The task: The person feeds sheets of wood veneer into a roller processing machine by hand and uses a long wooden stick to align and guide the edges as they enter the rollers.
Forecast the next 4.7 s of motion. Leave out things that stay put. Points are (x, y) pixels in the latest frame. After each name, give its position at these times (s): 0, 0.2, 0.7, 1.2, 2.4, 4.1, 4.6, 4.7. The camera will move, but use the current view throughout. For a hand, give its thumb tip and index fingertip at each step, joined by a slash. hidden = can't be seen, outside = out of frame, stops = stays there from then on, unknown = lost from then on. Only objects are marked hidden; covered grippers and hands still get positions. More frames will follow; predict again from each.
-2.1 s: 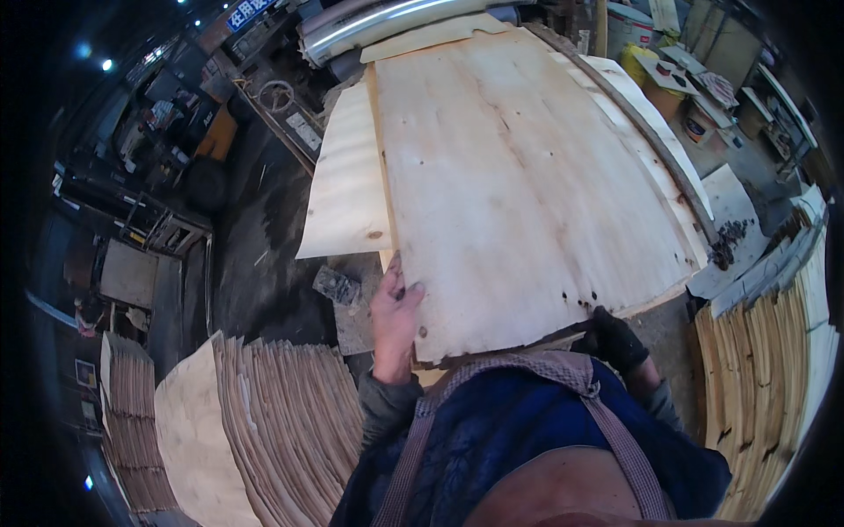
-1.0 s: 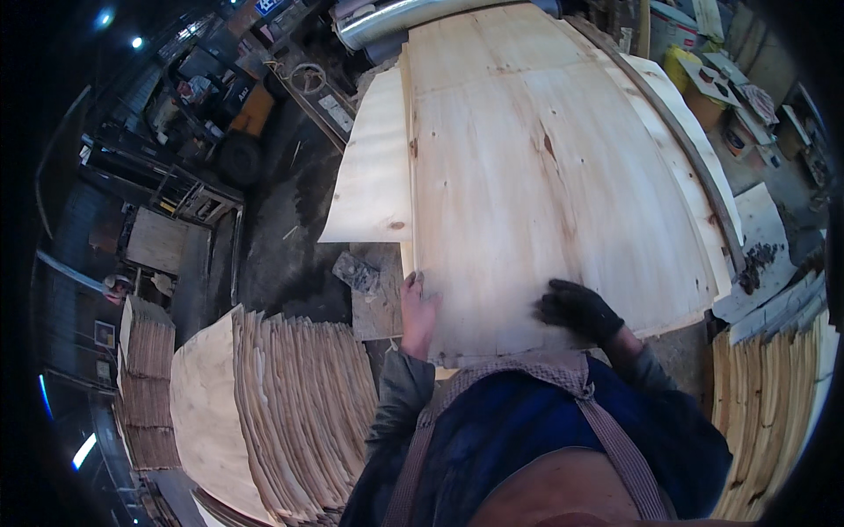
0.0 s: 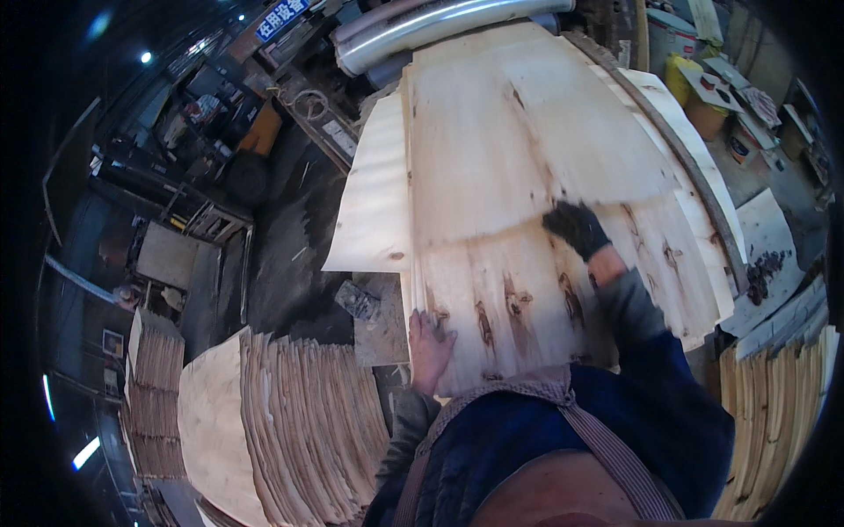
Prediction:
pale veneer sheet with a brown streak: (521, 125) (504, 98) (504, 98) hidden hidden hidden hidden hidden
veneer sheet with large dark knots: (534, 296) (534, 296) (511, 256) (517, 231) (526, 145) hidden hidden hidden
knotty veneer sheet: hidden hidden hidden hidden (526, 315) (514, 102) (469, 69) (469, 69)
veneer sheet with small knots: hidden hidden hidden hidden hidden (529, 271) (535, 230) (536, 227)
left hand: (449, 335)/(423, 313) (444, 336)/(423, 314) (440, 321)/(426, 289) (429, 326)/(419, 310) (442, 322)/(415, 300) (444, 328)/(413, 306) (429, 315)/(420, 281) (425, 312)/(416, 276)
right hand: (574, 204)/(561, 204) (549, 188)/(537, 185) (596, 355)/(580, 360) (585, 376)/(581, 376) (569, 227)/(556, 234) (544, 188)/(534, 186) (581, 360)/(568, 358) (590, 365)/(578, 367)

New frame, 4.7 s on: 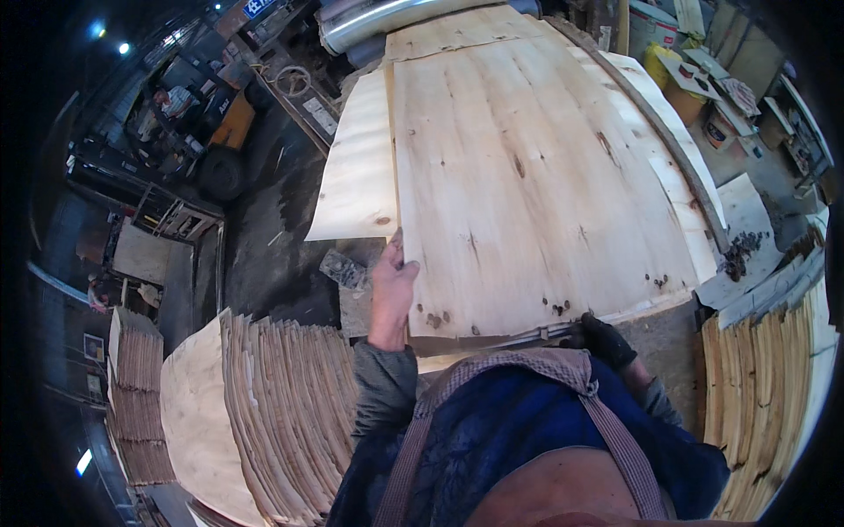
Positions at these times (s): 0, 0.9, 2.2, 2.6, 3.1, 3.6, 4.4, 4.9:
veneer sheet with small knots: (525, 182) (492, 75) hidden hidden hidden hidden hidden hidden
gray-stained veneer sheet: hidden (507, 244) (514, 97) (479, 53) (479, 53) hidden hidden hidden
whitish veneer sheet with three knots: hidden hidden (507, 263) (528, 209) (530, 192) (521, 108) (468, 34) hidden
whitish veneer sheet with two knots: hidden hidden hidden hidden hidden (517, 280) (533, 191) (523, 150)
left hand: (417, 267)/(406, 232) (420, 305)/(397, 285) (425, 309)/(398, 286) (422, 299)/(411, 274) (409, 288)/(393, 250) (423, 306)/(391, 290) (413, 292)/(407, 251) (417, 295)/(396, 282)
right hand: (584, 320)/(571, 323) (525, 182)/(515, 177) (541, 169)/(534, 171) (543, 274)/(529, 266) (591, 322)/(584, 333) (545, 203)/(537, 213) (579, 324)/(565, 328) (566, 263)/(559, 273)

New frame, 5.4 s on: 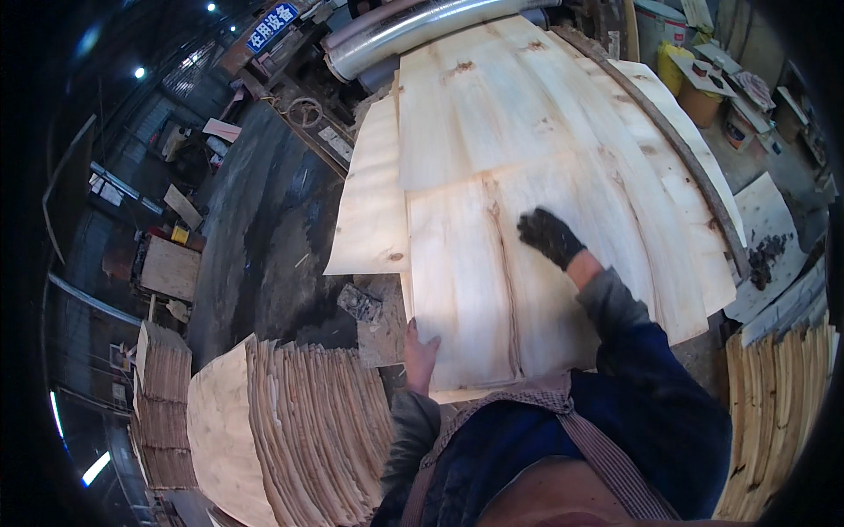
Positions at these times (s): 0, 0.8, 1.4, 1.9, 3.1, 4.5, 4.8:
veneer sheet with a long dark streak: (527, 277) (525, 222) (508, 119) (471, 73) hidden hidden hidden
pale veneer sheet with brown smudges: hidden hidden (528, 294) (530, 237) (502, 97) hidden hidden
pale veneer sheet with brown smudges: hidden hidden hidden hidden (530, 257) (529, 189) (537, 197)
left hand: (439, 337)/(415, 318) (408, 326)/(392, 291) (440, 336)/(411, 317) (427, 323)/(416, 295) (430, 333)/(420, 313) (413, 315)/(406, 297) (440, 317)/(418, 299)
right hand: (543, 217)/(532, 212) (587, 363)/(590, 364) (553, 196)/(546, 192) (570, 350)/(555, 347) (545, 249)/(534, 243) (586, 312)/(572, 318) (575, 370)/(575, 363)

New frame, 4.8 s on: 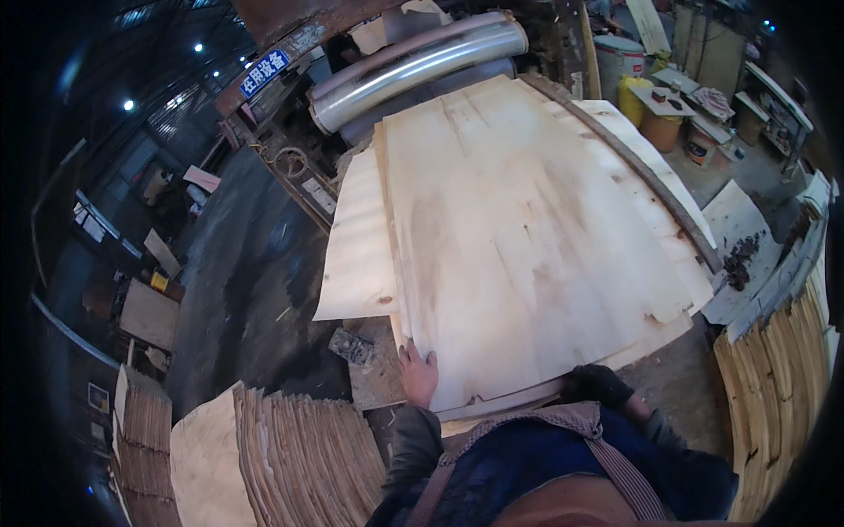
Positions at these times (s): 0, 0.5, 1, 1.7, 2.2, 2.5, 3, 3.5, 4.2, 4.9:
left hand: (431, 356)/(408, 340) (430, 353)/(406, 337) (434, 336)/(416, 318) (797, 361)/(805, 346) unknown
right hand: (568, 389)/(568, 383) (615, 392)/(615, 380) (657, 435)/(659, 425) unknown

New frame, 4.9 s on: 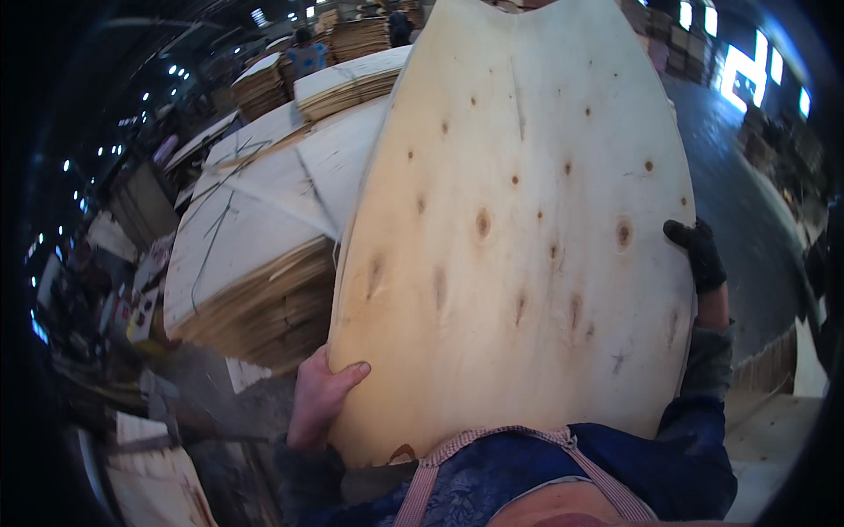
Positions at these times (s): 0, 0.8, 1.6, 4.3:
yellowish veneer with brown spots: (521, 237) hidden outside outside
right hand: (670, 224)/(664, 213) (257, 361)/(238, 326) (162, 459)/(165, 450) outside

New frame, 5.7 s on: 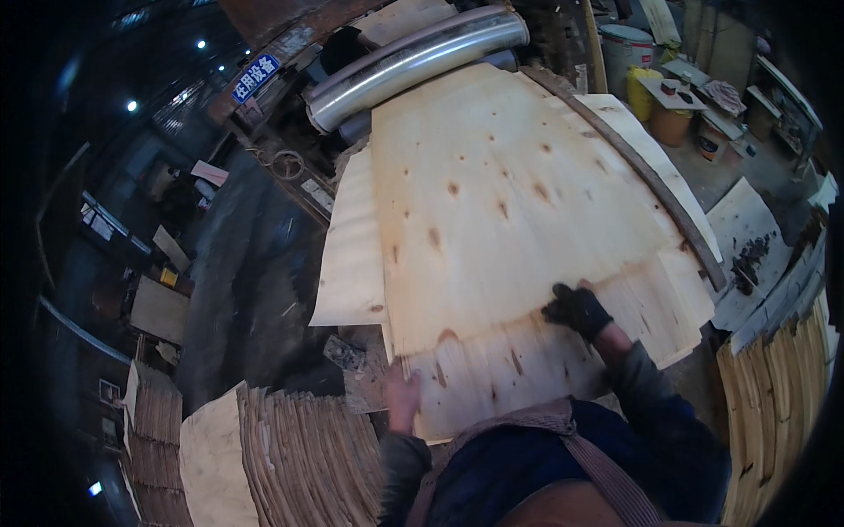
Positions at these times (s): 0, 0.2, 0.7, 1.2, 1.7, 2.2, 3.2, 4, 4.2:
yellowish veneer with brown spots: (494, 198) (484, 171) (475, 168) (466, 139) (466, 139) hidden hidden hidden hidden
wavy-grained veneer sheet: (514, 369) (514, 369) (514, 369) (505, 295) (475, 343) (491, 234) (413, 124) hidden hidden
cream veneer sheet with small round knots: hidden hidden hidden hidden hidden (519, 381) (512, 272) (490, 169) (468, 145)
left hand: (413, 373)/(395, 361) (437, 383)/(407, 366) (427, 377)/(410, 361) (421, 388)/(414, 370) (419, 373)/(416, 349) (426, 384)/(408, 371) (411, 382)/(395, 348) (432, 388)/(401, 373) (426, 388)/(404, 373)
right hand: (572, 278)/(558, 290) (541, 237)/(534, 246) (536, 237)/(526, 245) (507, 234)/(500, 234) (597, 383)/(583, 388) (575, 303)/(570, 309) (595, 383)/(584, 392) (524, 235)/(512, 238) (521, 270)/(511, 268)

